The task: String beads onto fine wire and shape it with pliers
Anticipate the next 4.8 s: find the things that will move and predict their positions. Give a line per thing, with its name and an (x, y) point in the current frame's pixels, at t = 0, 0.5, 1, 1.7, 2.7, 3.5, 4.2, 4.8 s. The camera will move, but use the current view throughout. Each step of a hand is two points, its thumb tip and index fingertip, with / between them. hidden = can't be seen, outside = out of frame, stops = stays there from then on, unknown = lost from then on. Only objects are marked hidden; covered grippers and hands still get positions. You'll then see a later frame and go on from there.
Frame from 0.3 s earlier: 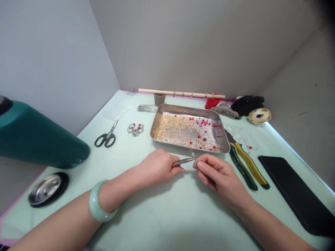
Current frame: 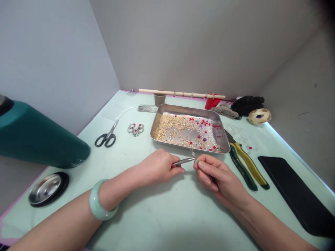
right hand: (197, 161)/(196, 169) (197, 160)/(197, 167) (195, 160)/(190, 163) (198, 158)/(193, 163) (196, 158)/(193, 164) (196, 158)/(193, 165) (195, 159)/(190, 162) (197, 158)/(193, 160)

